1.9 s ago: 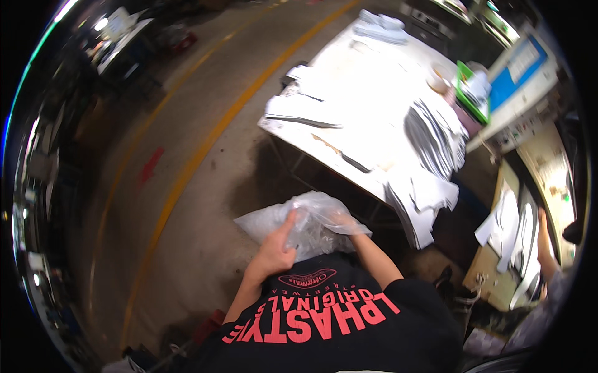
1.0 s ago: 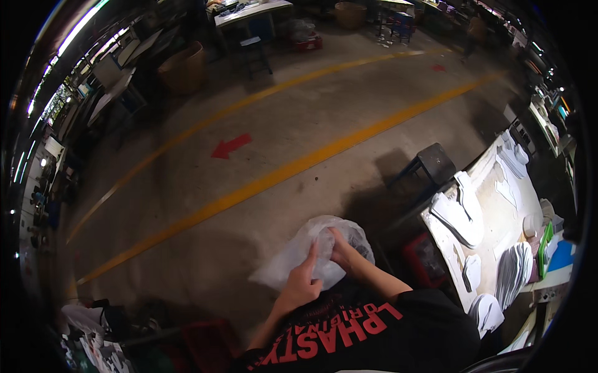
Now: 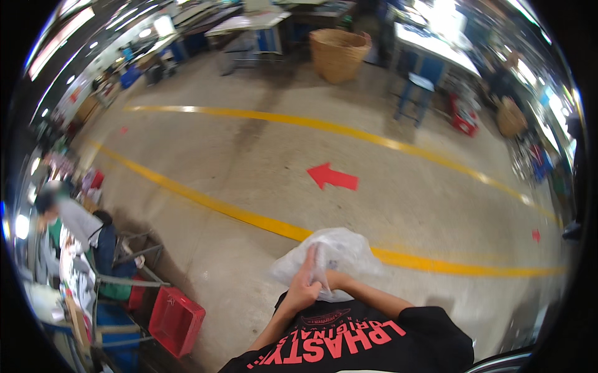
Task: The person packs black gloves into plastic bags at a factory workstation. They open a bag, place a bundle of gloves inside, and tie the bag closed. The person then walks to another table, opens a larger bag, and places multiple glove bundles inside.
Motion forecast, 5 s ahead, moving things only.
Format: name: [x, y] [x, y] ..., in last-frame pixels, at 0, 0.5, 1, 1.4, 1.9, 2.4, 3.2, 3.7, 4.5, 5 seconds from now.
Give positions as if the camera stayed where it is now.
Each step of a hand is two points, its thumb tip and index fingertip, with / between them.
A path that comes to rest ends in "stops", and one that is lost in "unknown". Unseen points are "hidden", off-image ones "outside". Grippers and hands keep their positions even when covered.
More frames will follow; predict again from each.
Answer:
large translucent plastic bag: [332, 256] [284, 163] [235, 107] [203, 98] [201, 77] [178, 72] [166, 57] [153, 56] [153, 44] [154, 45]
blue ballpoint pen: hidden hidden hidden [215, 118] [211, 93] hidden hidden hidden [152, 43] [154, 45]
left hand: [313, 283]/[309, 243] [254, 180]/[247, 153] [212, 108]/[203, 104] [181, 99]/[174, 98] [181, 75]/[178, 72] [169, 64]/[169, 62] [156, 59]/[158, 57] [150, 59]/[149, 58] [151, 49]/[151, 49] [151, 48]/[152, 50]
right hand: [310, 288]/[301, 283] [268, 197]/[266, 193] [231, 142]/[232, 142] [213, 120]/[215, 122] [205, 94]/[210, 98] [189, 78]/[191, 80] [172, 59]/[171, 61] [153, 55]/[155, 59] [151, 43]/[152, 44] [151, 46]/[152, 46]

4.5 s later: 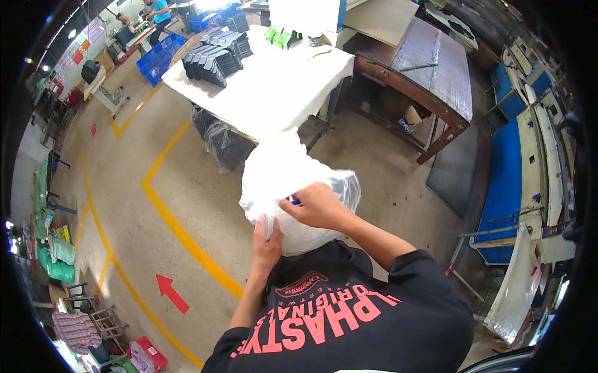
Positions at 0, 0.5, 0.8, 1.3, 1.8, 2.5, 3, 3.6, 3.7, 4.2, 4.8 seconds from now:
large translucent plastic bag: [292, 186] [268, 118] [277, 114] [262, 102] [274, 107] [288, 123] [276, 120] [268, 107] [268, 119] [266, 116] [257, 117]
clear plastic bag: hidden hidden hidden hidden hidden hidden [247, 64] [239, 58] [230, 60] [204, 60] [155, 109]
blue ballpoint pen: [294, 200] [274, 139] [266, 117] hidden hidden [262, 103] [271, 59] [273, 49] [274, 70] [255, 92] [282, 88]
left hand: [276, 226]/[274, 215] [243, 120]/[247, 128] [229, 99]/[224, 88] [228, 48]/[231, 46] [234, 44]/[239, 41] [247, 89]/[258, 77] [248, 90]/[263, 75] [229, 64]/[233, 57] [211, 56]/[217, 53] [195, 55]/[189, 48] [172, 98]/[174, 88]
right hand: [282, 204]/[289, 202] [246, 109]/[251, 110] [257, 116]/[262, 113] [254, 95]/[259, 93] [253, 91]/[263, 89] [262, 103]/[266, 99] [257, 62]/[255, 63] [261, 48]/[261, 48] [261, 68]/[268, 62] [245, 93]/[246, 85] [275, 92]/[278, 79]

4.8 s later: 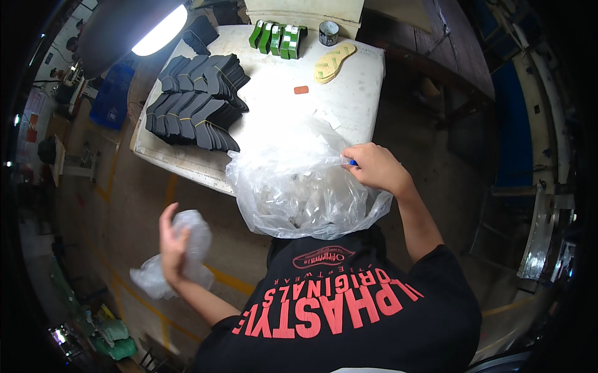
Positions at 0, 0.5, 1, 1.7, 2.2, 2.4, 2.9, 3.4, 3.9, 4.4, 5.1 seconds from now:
large translucent plastic bag: [304, 182] [300, 163] [306, 84] stops
clear plastic bag: [178, 256] [253, 226] [243, 206] [299, 164] [314, 161] [299, 165] [294, 172] [302, 178] [276, 169] [283, 174] [285, 166]
blue ballpoint pen: [353, 163] [311, 191] [328, 94] [373, 128] [389, 129] [400, 129] [394, 167] [337, 218] [388, 138] [329, 171] [279, 198]
left hand: [189, 228]/[175, 204] [268, 235]/[283, 217] [201, 206]/[210, 185] [226, 187]/[216, 167] [263, 192]/[261, 182] [234, 197]/[235, 187] [218, 203]/[228, 191] [221, 212]/[233, 185] [248, 195]/[237, 161] [241, 186]/[248, 176] [249, 171]/[254, 163]
right hand: [346, 172]/[338, 143] [313, 187]/[305, 176] [323, 99]/[315, 74] [354, 122]/[349, 120] [377, 118]/[370, 114] [390, 117]/[386, 116] [411, 129]/[404, 121] [321, 215]/[323, 201] [385, 124]/[382, 119] [276, 198]/[275, 194] [277, 211]/[282, 195]

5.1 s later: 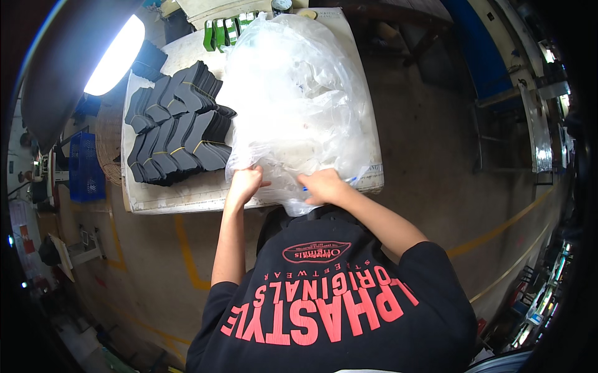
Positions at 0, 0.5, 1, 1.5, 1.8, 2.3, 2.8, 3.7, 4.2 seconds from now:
clear plastic bag: [297, 154] [311, 161] [308, 161] [313, 155] [313, 156] [316, 158] [311, 147] [314, 152] [311, 156]
blue ballpoint pen: [306, 188] [315, 187] [323, 185] [339, 143] [331, 164] [335, 148] hidden hidden hidden
left hand: [264, 176]/[264, 165] [279, 177]/[266, 167] [281, 173]/[284, 154] [291, 180]/[287, 164] [297, 173]/[305, 149] [296, 171]/[302, 144] [293, 166]/[284, 135] [307, 182]/[298, 149] [301, 185]/[292, 158]
right hand: [310, 202]/[306, 184] [342, 158]/[346, 142] [326, 192]/[329, 186] [345, 151]/[350, 149] [336, 179]/[339, 167] [337, 161]/[335, 148] [351, 150]/[344, 136] [341, 168]/[338, 152] [330, 170]/[335, 157]

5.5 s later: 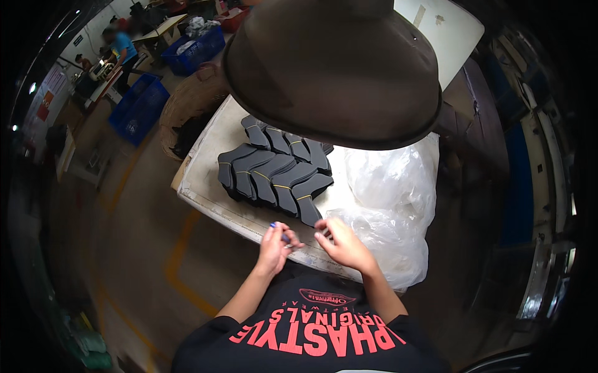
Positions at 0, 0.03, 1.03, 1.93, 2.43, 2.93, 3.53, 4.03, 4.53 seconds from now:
clear plastic bag: [383, 244] [383, 244] [383, 244] [383, 244] [383, 244] [383, 244] [376, 234] [385, 241] [380, 242]
blue ballpoint pen: [282, 235] [279, 247] hidden hidden hidden hidden [283, 223] stops
banded bundle of black pieces: [304, 191] [304, 191] [303, 178] [421, 248] [397, 267] [405, 264] [414, 241] [385, 232] [383, 230]
left hand: [277, 223]/[287, 227] [269, 223]/[277, 225] [277, 223]/[281, 214] [342, 231]/[345, 231] [337, 207]/[355, 199] [354, 214]/[359, 198] [335, 245]/[350, 219] [330, 234]/[326, 228] [326, 231]/[325, 223]
right hand: [318, 236]/[319, 227] [315, 231]/[320, 218] [283, 206]/[310, 165] [406, 263]/[436, 239] [358, 277]/[405, 255] [378, 259]/[414, 254] [386, 259]/[427, 239] [353, 255]/[383, 222] [348, 251]/[377, 217]

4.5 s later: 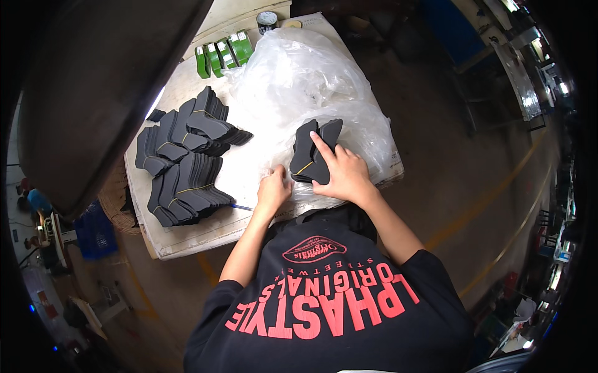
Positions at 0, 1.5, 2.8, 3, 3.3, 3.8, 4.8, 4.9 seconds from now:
clear plastic bag: [341, 149] [316, 148] [302, 161] [303, 147] [307, 151] [293, 154] [306, 165] [303, 168]
banded bundle of black pieces: [314, 151] [342, 193] [302, 183] [303, 170] [298, 174] [280, 179] stops
banded bundle of black pieces: [203, 185] [203, 185] [203, 185] [203, 185] [203, 185] [203, 185] [187, 181] [182, 190]
left hand: [287, 180]/[282, 174] [250, 145]/[230, 144] [382, 136]/[378, 130] [350, 145]/[346, 146] [331, 165]/[324, 159] [358, 177]/[367, 154] [203, 197]/[164, 190] [197, 205]/[155, 201]
right hand: [317, 184]/[314, 133] [321, 186]/[303, 140] [333, 154]/[320, 139] [341, 168]/[325, 159] [344, 163]/[329, 147] [343, 161]/[331, 147] [354, 161]/[346, 156] [355, 159]/[346, 153]

